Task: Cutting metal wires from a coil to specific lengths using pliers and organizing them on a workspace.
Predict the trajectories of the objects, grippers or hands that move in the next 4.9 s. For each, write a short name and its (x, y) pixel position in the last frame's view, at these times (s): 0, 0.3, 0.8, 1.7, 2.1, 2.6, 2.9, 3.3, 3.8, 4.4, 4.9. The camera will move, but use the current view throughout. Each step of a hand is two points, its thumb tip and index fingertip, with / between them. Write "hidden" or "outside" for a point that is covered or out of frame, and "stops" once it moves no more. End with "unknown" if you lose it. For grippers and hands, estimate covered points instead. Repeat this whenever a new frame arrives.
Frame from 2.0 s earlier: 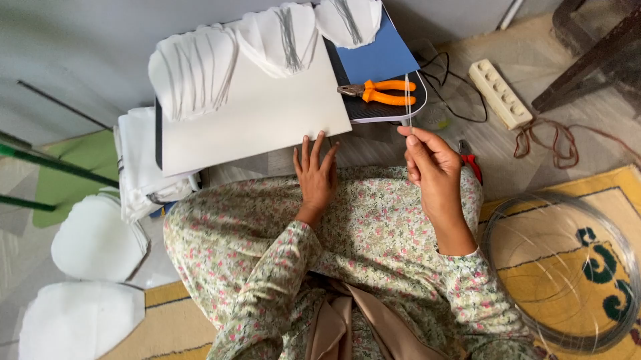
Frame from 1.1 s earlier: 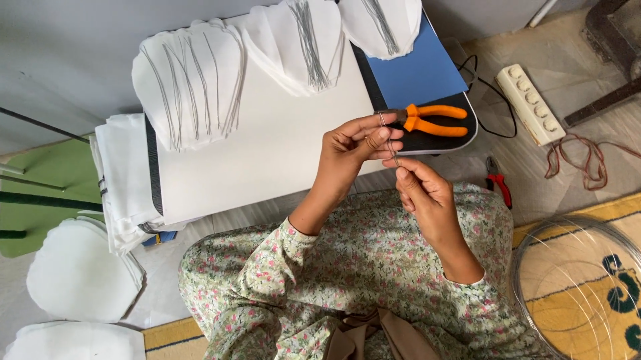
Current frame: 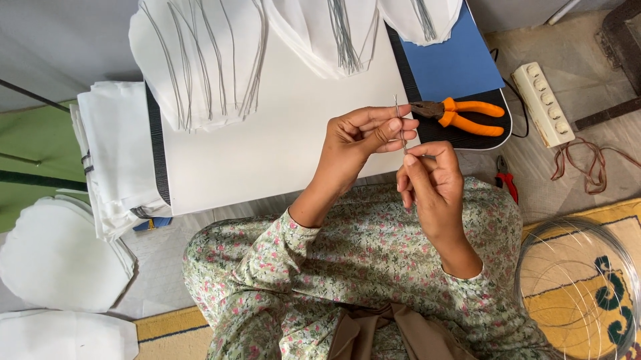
thin straight wire lengths: (401, 125) (399, 127) (395, 128) (380, 124) (365, 115) (347, 112) (341, 111) (345, 110) (345, 114) (336, 109) (335, 106)
left hand: (398, 122)/(404, 106) (396, 125)/(403, 109) (389, 119)/(397, 104) (375, 114)/(382, 106) (361, 106)/(366, 99) (334, 100)/(341, 90) (325, 99)/(330, 88) (337, 102)/(345, 84) (341, 107)/(348, 92) (332, 102)/(337, 91) (321, 95)/(327, 80)
right hand: (412, 156)/(410, 151) (411, 157)/(408, 152) (409, 159)/(407, 152) (396, 150)/(385, 151) (382, 139)/(368, 143) (373, 148)/(360, 154) (371, 146)/(357, 153) (369, 150)/(358, 155) (373, 155)/(361, 161) (361, 141)/(353, 146) (382, 155)/(371, 161)

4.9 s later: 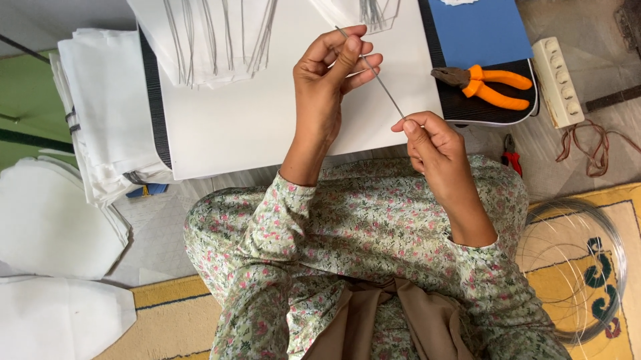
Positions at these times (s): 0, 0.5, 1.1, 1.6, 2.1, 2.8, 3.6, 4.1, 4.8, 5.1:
orange-handled pliers: (479, 82) (479, 82) (479, 82) (479, 82) (479, 82) (489, 98) (422, 206) (448, 169) (445, 159) (450, 157)
thin straight wire lengths: (365, 62) (380, 69) (424, 58) (403, 59) (413, 70) (406, 67) (410, 61) (405, 71) (364, 97) (361, 106)
left hand: (354, 47)/(360, 31) (378, 60)/(383, 45) (432, 66)/(437, 48) (408, 61)/(411, 42) (418, 76)/(422, 51) (413, 77)/(419, 56) (436, 94)/(438, 80) (443, 104)/(445, 90) (436, 108)/(432, 107) (438, 110)/(438, 110)
right hand: (409, 123)/(394, 129) (421, 121)/(400, 125) (447, 96)/(423, 96) (430, 110)/(426, 108) (474, 78)/(451, 74) (497, 122)/(509, 93) (416, 223)/(407, 193) (440, 190)/(428, 162) (427, 184)/(428, 155) (430, 180)/(421, 162)

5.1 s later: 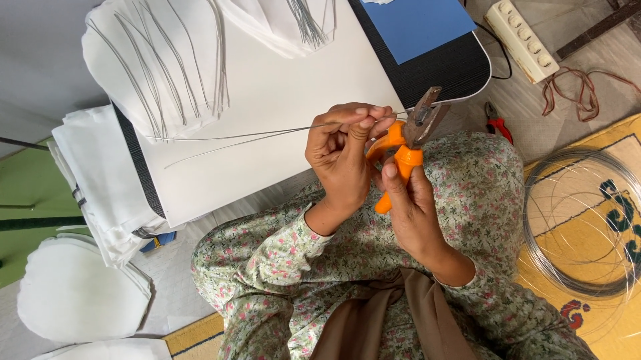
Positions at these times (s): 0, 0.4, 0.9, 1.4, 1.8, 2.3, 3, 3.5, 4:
orange-handled pliers: (406, 145) (402, 141) (394, 139) (387, 138) (387, 133) (389, 122) (407, 120) (407, 117) (408, 135)
thin straight wire lengths: (290, 130) (282, 145) (275, 154) (273, 143) (275, 153) (282, 150) (296, 146) (303, 133) (310, 122)
left hand: (362, 111)/(362, 111) (357, 116)/(361, 117) (352, 118)/(358, 120) (348, 114)/(352, 114) (352, 114)/(355, 114) (357, 107)/(360, 104) (368, 110)/(373, 108) (369, 103)/(372, 100) (377, 104)/(377, 101)
right hand: (392, 173)/(381, 158) (384, 169)/(375, 164) (375, 163)/(365, 152) (371, 159)/(366, 140) (372, 151)/(378, 132) (368, 137)/(374, 117) (380, 123)/(383, 119) (385, 120)/(392, 100) (395, 149)/(388, 141)

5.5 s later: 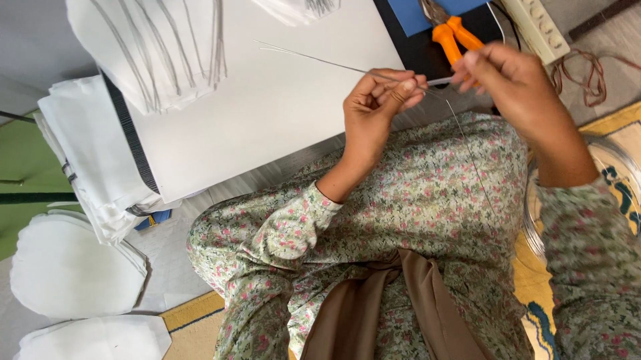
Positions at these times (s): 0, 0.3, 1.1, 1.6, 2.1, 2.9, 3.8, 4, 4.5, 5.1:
thin straight wire lengths: (346, 68) (351, 68) (349, 66) (349, 68) (355, 63) (373, 71) (395, 85) (410, 83) (406, 76) (353, 115)
long wire strand from coil: (466, 145) (473, 152) (471, 151) (448, 99) (450, 95) (450, 111) (393, 164) (398, 166) (404, 147) (445, 92)
left hand: (409, 88)/(409, 76) (412, 87)/(412, 75) (415, 87)/(416, 71) (410, 78)/(408, 69) (411, 74)/(404, 68) (408, 88)/(413, 71) (394, 125)/(416, 95) (405, 131)/(430, 95) (409, 104)/(424, 58) (393, 111)/(390, 99)
right hand: (473, 63)/(459, 68) (459, 124)/(459, 112) (456, 120)/(457, 110) (450, 112)/(453, 102) (461, 108)/(458, 99) (466, 130)/(464, 117) (401, 183)/(395, 172) (403, 186)/(401, 175) (414, 148)/(416, 142) (451, 104)/(455, 98)

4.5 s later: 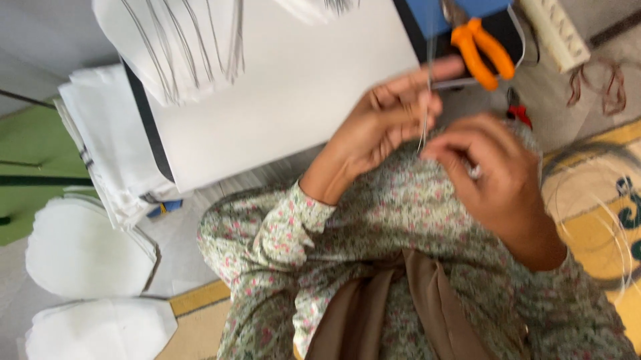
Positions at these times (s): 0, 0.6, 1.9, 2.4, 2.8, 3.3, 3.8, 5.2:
thin straight wire lengths: (430, 80) (374, 115) (389, 83) (366, 91) (362, 90) (360, 90) (363, 94) (362, 97)
long wire strand from coil: (421, 150) (466, 98) (458, 147) (469, 133) (461, 137) (457, 134) (459, 134) (457, 120)
left hand: (431, 108)/(448, 63) (414, 113)/(412, 101) (410, 97)/(415, 77) (415, 98)/(419, 77) (413, 97)/(415, 76) (420, 100)/(425, 79) (416, 101)/(420, 81) (418, 107)/(420, 84)
right hand: (433, 151)/(436, 145) (473, 110)/(478, 104) (462, 135)/(452, 130) (480, 103)/(479, 101) (472, 107)/(473, 104) (463, 110)/(464, 109) (469, 110)/(469, 105) (470, 111)/(466, 113)

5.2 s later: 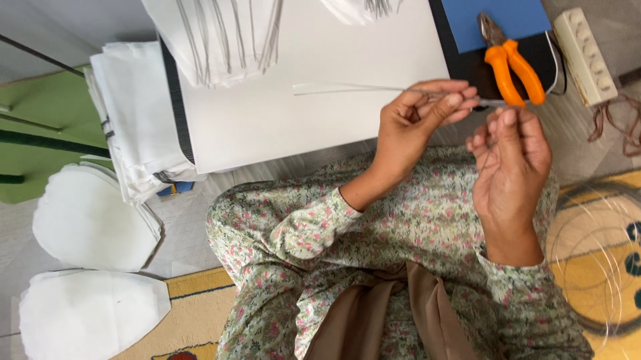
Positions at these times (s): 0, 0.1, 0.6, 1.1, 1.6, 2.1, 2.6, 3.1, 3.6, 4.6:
thin straight wire lengths: (396, 89) (389, 93) (320, 113) (203, 6) outside hidden hidden hidden hidden hidden
long wire strand from coil: (493, 125) (498, 129) (555, 115) (525, 136) (526, 138) (524, 141) (521, 144) (516, 144) (505, 145) (514, 145)
left hand: (453, 106)/(460, 82) (447, 108)/(452, 87) (341, 123)/(345, 105) (231, 32)/(220, 25) (234, 29)/(226, 29) (228, 32)/(220, 23) (222, 35)/(217, 20) (222, 28)/(213, 26) (133, 55)/(141, 41) (167, 38)/(159, 48)
right hand: (509, 117)/(503, 118) (513, 119)/(511, 120) (579, 102)/(573, 94) (567, 106)/(565, 102) (563, 108)/(560, 107) (562, 113)/(555, 113) (557, 117)/(550, 116) (551, 117)/(547, 116) (542, 116)/(534, 116) (550, 118)/(542, 119)

